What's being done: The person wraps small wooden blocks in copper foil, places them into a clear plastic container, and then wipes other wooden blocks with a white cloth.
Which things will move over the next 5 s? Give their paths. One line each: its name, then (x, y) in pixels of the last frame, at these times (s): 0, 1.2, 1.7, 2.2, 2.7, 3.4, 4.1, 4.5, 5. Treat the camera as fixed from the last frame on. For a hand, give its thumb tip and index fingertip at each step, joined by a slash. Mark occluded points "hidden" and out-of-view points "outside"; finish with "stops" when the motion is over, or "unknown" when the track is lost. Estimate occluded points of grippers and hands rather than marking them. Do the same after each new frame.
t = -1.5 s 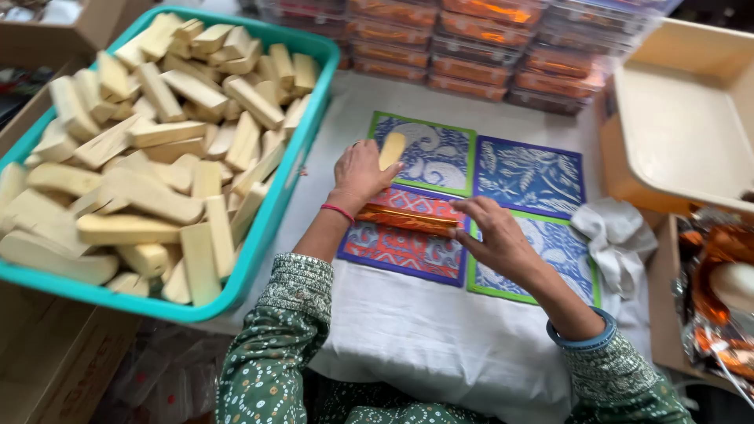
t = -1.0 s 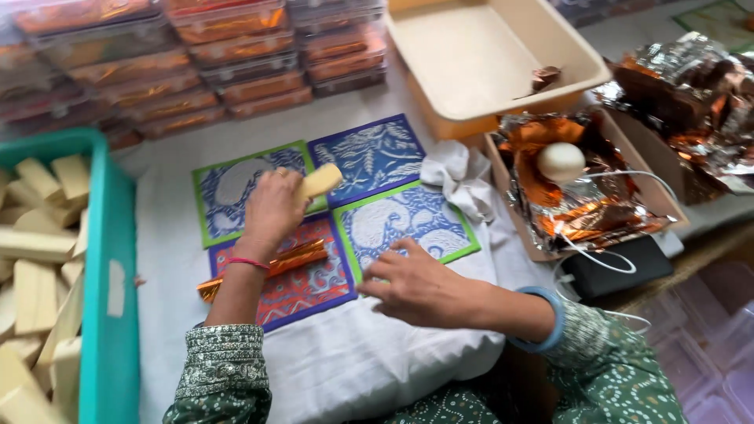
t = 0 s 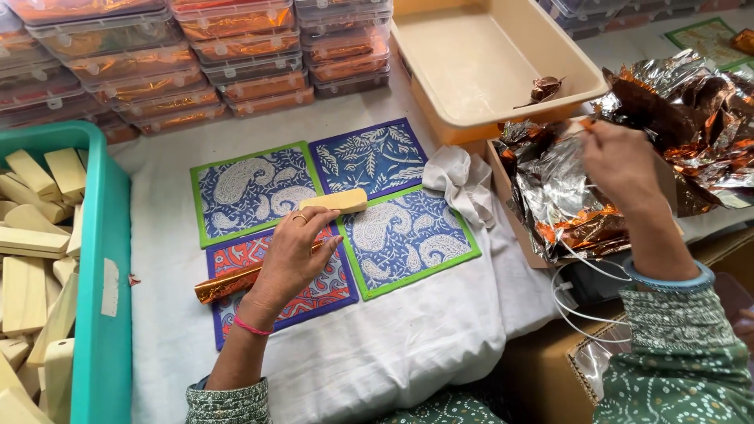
pale wooden block: (333, 203) (325, 211) (346, 185) (366, 160) (385, 137) (364, 180) (373, 184) stops
copper and silver foil sheet: (558, 183) (416, 249) (350, 260) (335, 216) (385, 210) (377, 222) (384, 228) stops
left hand: (340, 240)/(337, 214) (365, 251)/(350, 193) (321, 230)/(300, 178) (296, 214)/(273, 172) (344, 191)/(321, 157) (327, 182)/(303, 153) (393, 231)/(383, 207) (355, 198)/(342, 164) (346, 194)/(344, 173)
right hand: (583, 135)/(587, 137) (393, 185)/(375, 176) (358, 187)/(353, 178) (367, 197)/(366, 176) (395, 158)/(390, 131) (374, 195)/(371, 172) (382, 162)/(379, 149) (382, 167)/(382, 160) (381, 168)/(379, 156)

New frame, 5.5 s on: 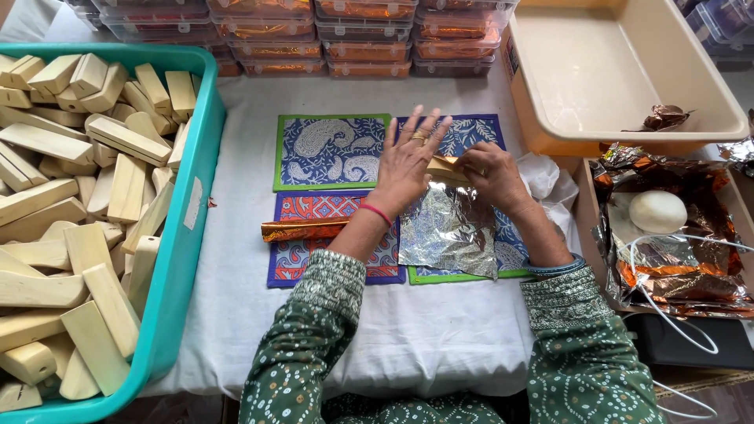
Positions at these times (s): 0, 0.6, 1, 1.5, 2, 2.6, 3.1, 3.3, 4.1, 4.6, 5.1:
pale wooden block: (448, 172) (450, 171) (450, 172) (452, 169) (451, 169) (453, 180) (450, 181) (447, 181) (450, 182) (449, 187) (449, 177)
left hand: (428, 177)/(450, 117) (419, 170)/(426, 154) (420, 171)/(424, 155) (432, 161)/(430, 159) (430, 153)/(429, 154) (423, 181)/(432, 172) (438, 186)/(425, 184) (435, 172)/(423, 157) (429, 182)/(428, 166) (419, 180)/(428, 162) (416, 186)/(429, 152)
right hand: (461, 171)/(458, 165) (471, 167)/(468, 152) (464, 180)/(462, 150) (457, 185)/(463, 160) (457, 188)/(464, 162) (474, 184)/(476, 176) (461, 179)/(461, 165) (462, 181)/(462, 165) (475, 182)/(475, 170) (487, 188)/(483, 183) (470, 193)/(468, 165)

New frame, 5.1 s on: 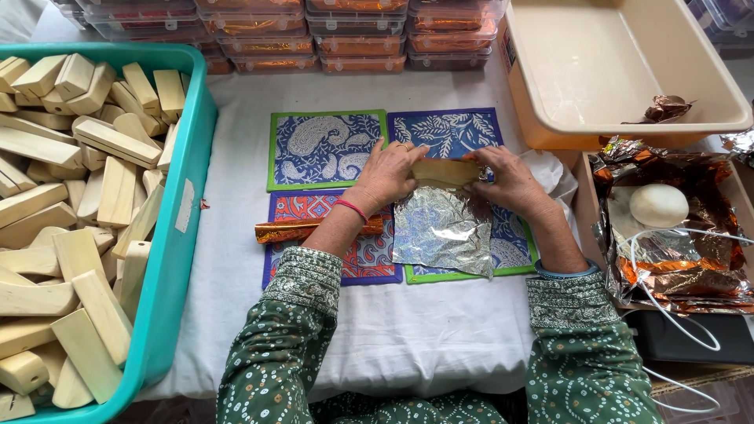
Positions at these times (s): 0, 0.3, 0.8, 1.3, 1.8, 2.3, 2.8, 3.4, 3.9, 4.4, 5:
copper and silver foil sheet: (443, 217) (443, 215) (444, 214) (443, 215) (443, 214) (441, 213) (443, 214) (444, 211) (441, 209) (434, 202) (432, 197)
left hand: (413, 183)/(425, 148) (417, 188)/(422, 157) (418, 179)/(425, 145) (415, 175)/(419, 163) (410, 192)/(410, 182) (417, 174)/(411, 166) (419, 176)/(414, 165) (414, 171)/(413, 162) (409, 165)/(416, 153) (403, 157)/(417, 141) (393, 175)/(408, 120)
right hand: (468, 189)/(465, 160) (462, 187)/(464, 154) (463, 185)/(463, 136) (472, 182)/(471, 173) (458, 177)/(459, 160) (461, 178)/(460, 158) (498, 152)/(495, 150) (481, 157)/(488, 149) (462, 179)/(459, 156) (454, 178)/(459, 152) (455, 176)/(461, 154)

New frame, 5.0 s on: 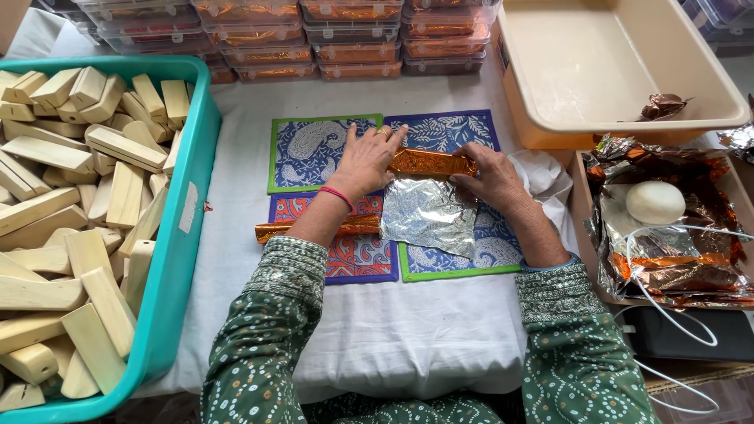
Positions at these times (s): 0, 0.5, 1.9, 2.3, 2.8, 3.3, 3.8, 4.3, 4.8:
copper and silver foil sheet: (430, 200) (431, 201) (431, 201) (433, 204) (436, 207) (438, 204) (433, 198) (432, 190) (431, 182)
left hand: (392, 179)/(405, 125) (405, 166)/(409, 150) (387, 175)/(393, 156) (409, 175)/(418, 159) (413, 176)/(425, 167) (405, 192)/(415, 187) (407, 177)/(415, 159) (402, 179)/(413, 162) (401, 169)/(407, 160)
right hand: (453, 179)/(458, 158) (452, 180)/(458, 159) (460, 182)/(459, 164) (461, 182)/(461, 165) (463, 190)/(458, 171) (457, 199)/(459, 180) (451, 190)/(448, 168) (450, 184)/(447, 156) (451, 182)/(453, 166)

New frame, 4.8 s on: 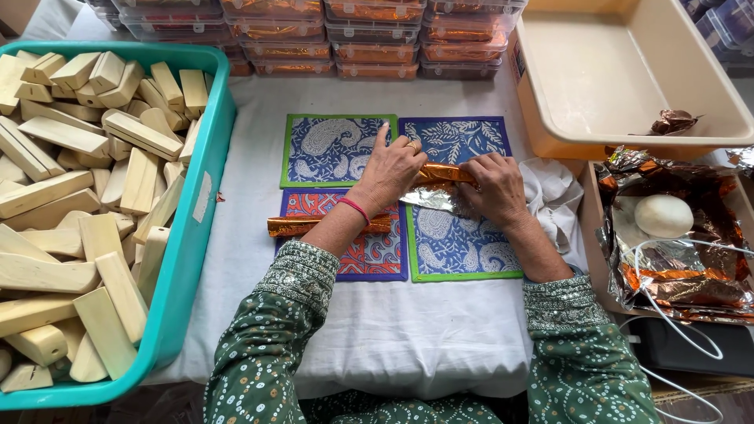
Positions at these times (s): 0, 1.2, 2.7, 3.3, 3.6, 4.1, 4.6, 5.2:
copper and silver foil sheet: (441, 185) (440, 188) (353, 186) (319, 195) (326, 193) (329, 193) (333, 195) (366, 178)
left hand: (412, 170)/(418, 162) (410, 188)/(422, 168) (296, 183)/(288, 159) (299, 190)/(296, 171) (289, 181)/(293, 167) (287, 179)/(300, 175) (296, 188)/(302, 184) (298, 189)/(301, 175)
right hand: (461, 185)/(464, 170) (454, 192)/(453, 179) (375, 196)/(373, 180) (344, 210)/(340, 187) (352, 183)/(352, 174) (366, 189)/(367, 188) (383, 184)/(382, 174) (449, 227)/(450, 217)

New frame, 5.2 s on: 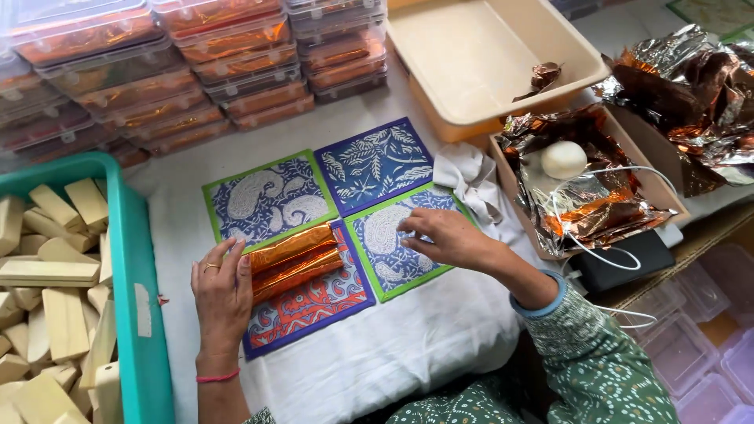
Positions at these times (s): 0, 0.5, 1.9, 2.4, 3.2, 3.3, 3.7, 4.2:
clear plastic container: hidden hidden hidden hidden hidden (620, 140) (370, 148) (323, 141)
white cloth: (469, 177) (469, 177) (469, 177) (469, 177) (469, 177) (469, 177) (469, 177) (452, 156)
left hand: (245, 260)/(244, 243) (276, 249)/(277, 236) (236, 255)/(241, 243) (280, 230)/(279, 217) (299, 230)/(292, 212) (307, 229)/(298, 208) (301, 220)/(287, 194) (306, 167)/(283, 151)
right hand: (403, 245)/(401, 234) (342, 243)/(348, 238) outside (615, 327)/(614, 326) (618, 264)/(613, 258) (575, 228)/(570, 220) (409, 139)/(407, 147) (441, 160)/(450, 130)

